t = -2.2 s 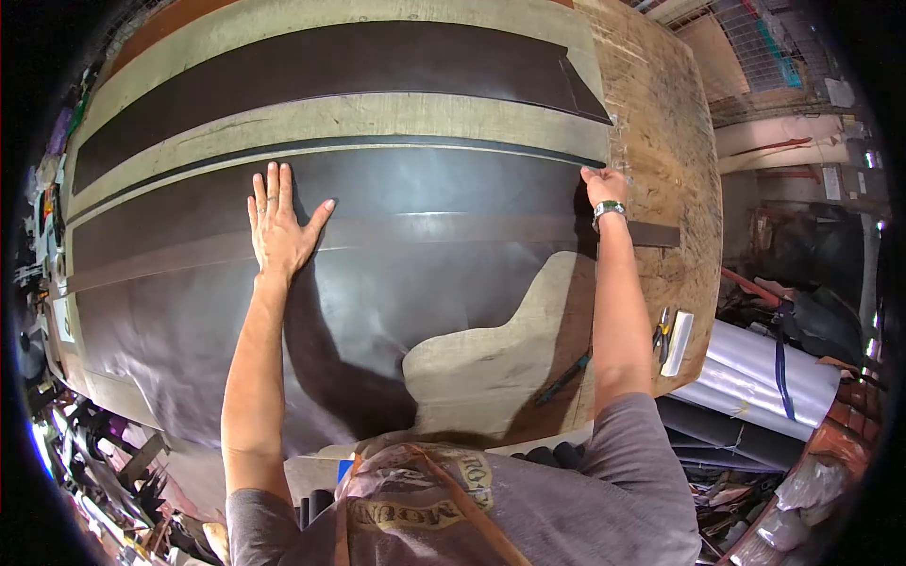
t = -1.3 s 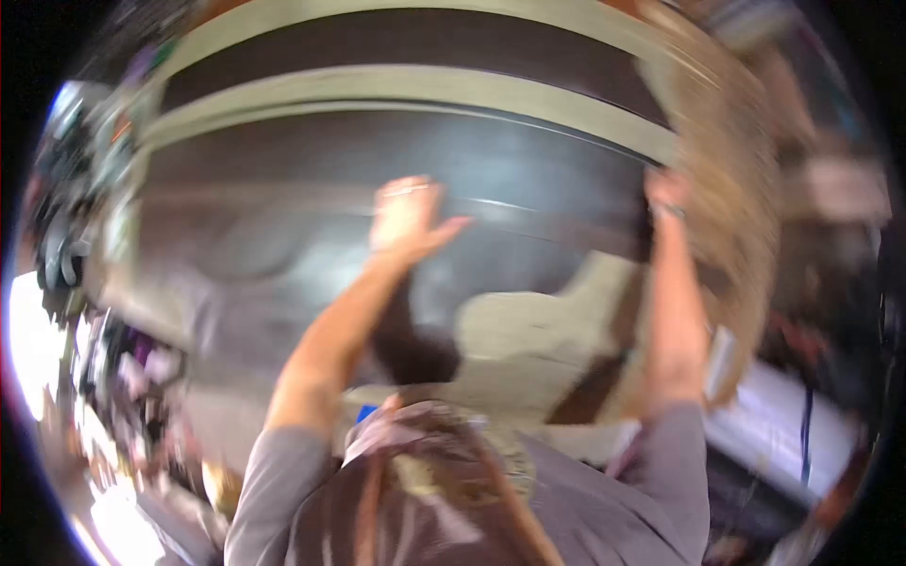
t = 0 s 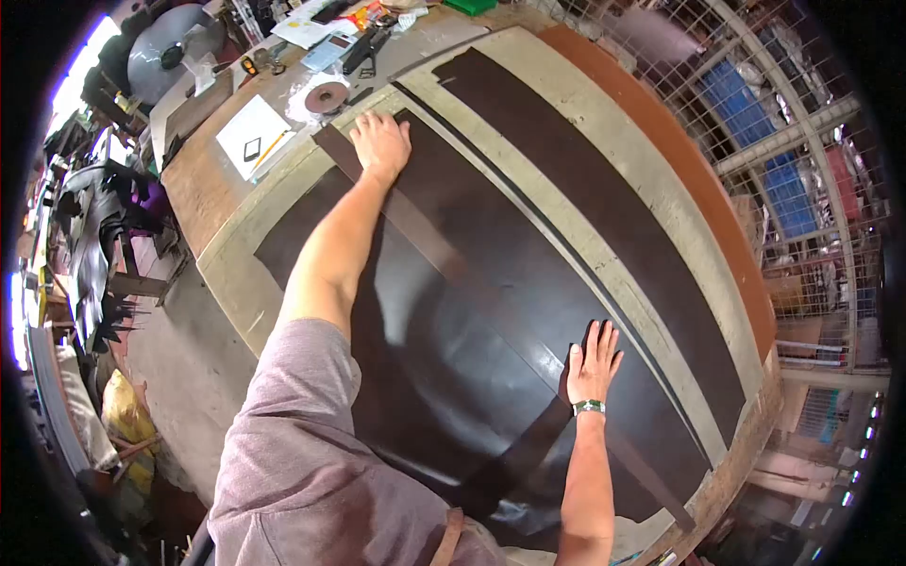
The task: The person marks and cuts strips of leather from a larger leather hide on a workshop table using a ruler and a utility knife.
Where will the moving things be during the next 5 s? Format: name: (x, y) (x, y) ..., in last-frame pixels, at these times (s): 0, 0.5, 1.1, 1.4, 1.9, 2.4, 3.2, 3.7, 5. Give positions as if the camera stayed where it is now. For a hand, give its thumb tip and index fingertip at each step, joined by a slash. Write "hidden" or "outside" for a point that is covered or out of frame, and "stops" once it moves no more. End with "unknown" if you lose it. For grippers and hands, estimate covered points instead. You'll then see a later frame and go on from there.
large dark leather hide: (474, 311) (461, 324) (486, 355) (508, 365) (508, 365) (508, 365) (654, 480) (615, 456) (491, 347)
long metal ruler: (488, 301) (488, 301) (488, 301) (488, 301) (488, 301) (488, 301) (488, 301) (488, 301) (659, 483)
left hand: (405, 123)/(380, 115) (405, 108)/(395, 108) (471, 165)/(455, 128) (564, 416)/(585, 374) (575, 432)/(595, 396) (623, 485)/(645, 456) (678, 498)/(696, 476) unknown

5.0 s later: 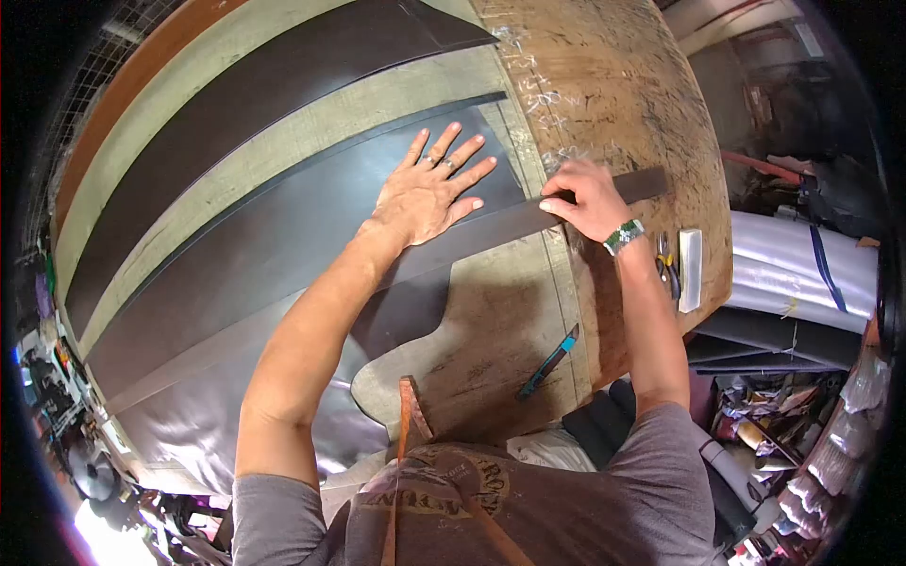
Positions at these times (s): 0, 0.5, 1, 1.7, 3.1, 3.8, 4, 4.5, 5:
long metal ruler: (333, 290) (247, 243) stops
blue utility knife: (549, 362) (549, 362) (541, 381) (554, 356) (88, 380) (94, 396) (93, 394) (104, 385) (130, 367)
left hand: (478, 202)/(490, 158) (476, 214)/(456, 167) (286, 342)/(246, 324) (246, 362)/(217, 343) (122, 413)/(113, 418) (122, 414)/(114, 418) (124, 413)/(114, 418) (127, 408)/(112, 416) (164, 399)/(144, 399)
right hand: (551, 201)/(555, 192) (550, 373)/(532, 363) (552, 384)/(540, 381) (527, 350)/(520, 343) (90, 399)/(96, 388) (100, 413)/(103, 403) (103, 411)/(103, 403) (114, 403)/(113, 395) (137, 388)/(138, 379)

